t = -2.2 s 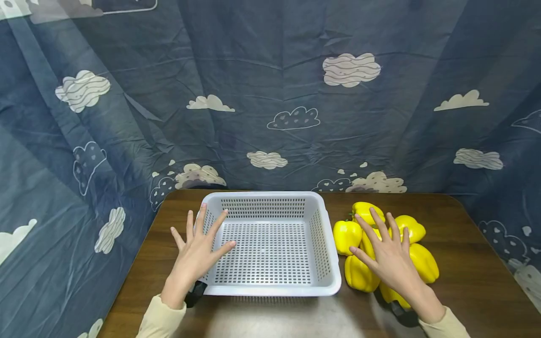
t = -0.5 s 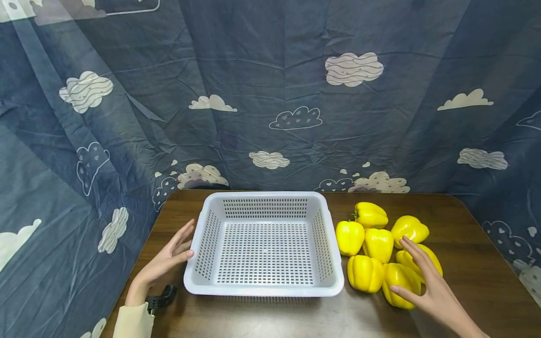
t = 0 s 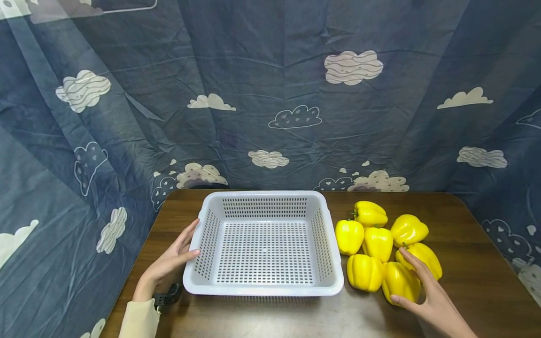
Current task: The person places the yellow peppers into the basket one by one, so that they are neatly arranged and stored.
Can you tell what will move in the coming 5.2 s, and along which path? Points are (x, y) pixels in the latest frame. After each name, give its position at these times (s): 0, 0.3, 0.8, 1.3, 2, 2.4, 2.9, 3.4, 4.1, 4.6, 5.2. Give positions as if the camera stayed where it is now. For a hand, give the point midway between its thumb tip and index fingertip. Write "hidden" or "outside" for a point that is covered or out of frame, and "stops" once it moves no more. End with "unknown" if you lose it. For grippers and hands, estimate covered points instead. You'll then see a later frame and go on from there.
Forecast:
yellow bell pepper: (401, 284) (401, 284) (399, 285) (402, 276) (389, 257) (378, 246) (354, 233) (328, 224) (294, 220) (277, 218) (260, 219)
right hand: (401, 270) (400, 272) (397, 281) (403, 272) (393, 253) (381, 244) (360, 231) (333, 222) (300, 219) (283, 216) (265, 216)

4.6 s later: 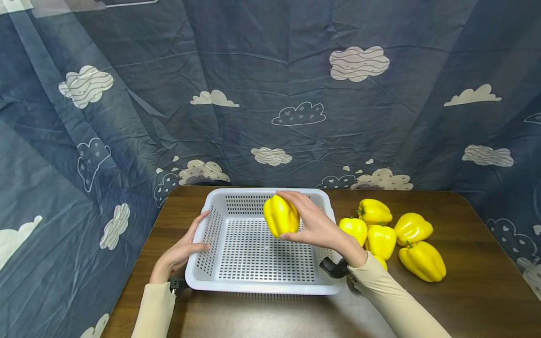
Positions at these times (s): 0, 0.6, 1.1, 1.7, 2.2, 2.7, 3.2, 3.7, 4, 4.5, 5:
yellow bell pepper: (281, 216) (263, 216) (252, 215) (240, 215) (237, 217) (232, 218) (230, 219) (229, 223) stops
right hand: (286, 214) (268, 214) (258, 214) (248, 213) (245, 214) (242, 214) (240, 217) (240, 221) (242, 223) (246, 216) (255, 207)

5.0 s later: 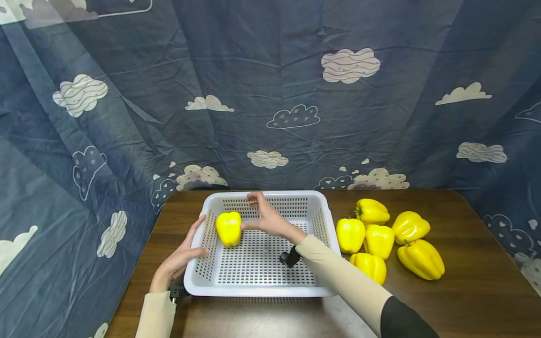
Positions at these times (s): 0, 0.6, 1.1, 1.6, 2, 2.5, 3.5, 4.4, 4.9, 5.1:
right hand: (253, 210) (274, 199) (294, 198) (318, 200) (338, 209) (357, 220) (374, 250) (371, 268) stops

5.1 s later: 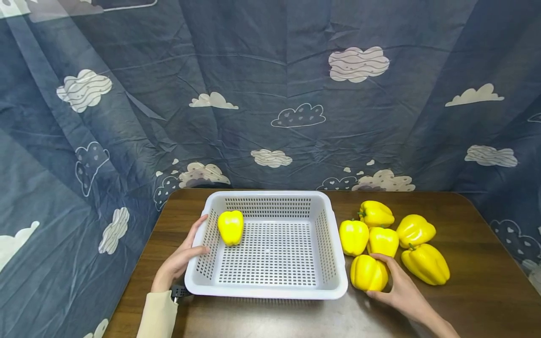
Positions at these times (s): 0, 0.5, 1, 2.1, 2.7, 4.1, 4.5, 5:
yellow bell pepper: (369, 273) (374, 261) (372, 243) (324, 219) (300, 209) (264, 215) (260, 217) (257, 220)
right hand: (374, 272) (381, 259) (381, 242) (334, 215) (310, 206) (273, 212) (268, 213) (264, 216)

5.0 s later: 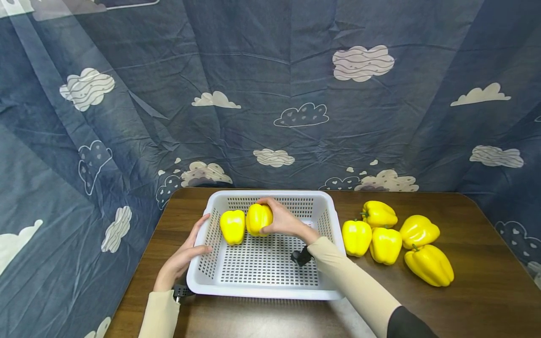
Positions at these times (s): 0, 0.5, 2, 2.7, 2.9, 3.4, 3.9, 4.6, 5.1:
right hand: (267, 216) (266, 221) (263, 223) (264, 215) (266, 211) (280, 206) (295, 206) (314, 209) (327, 211)

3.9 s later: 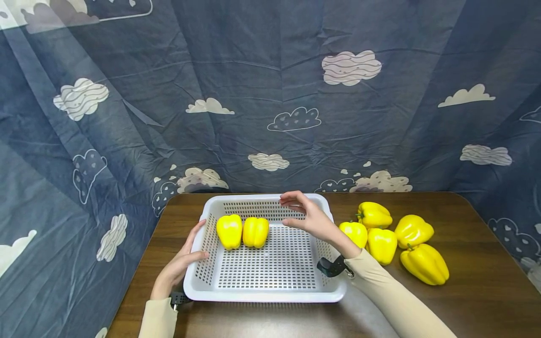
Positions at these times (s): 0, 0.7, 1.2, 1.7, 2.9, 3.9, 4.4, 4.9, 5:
right hand: (290, 209) (309, 211) (321, 213) (337, 217) (367, 228) (388, 237) stops

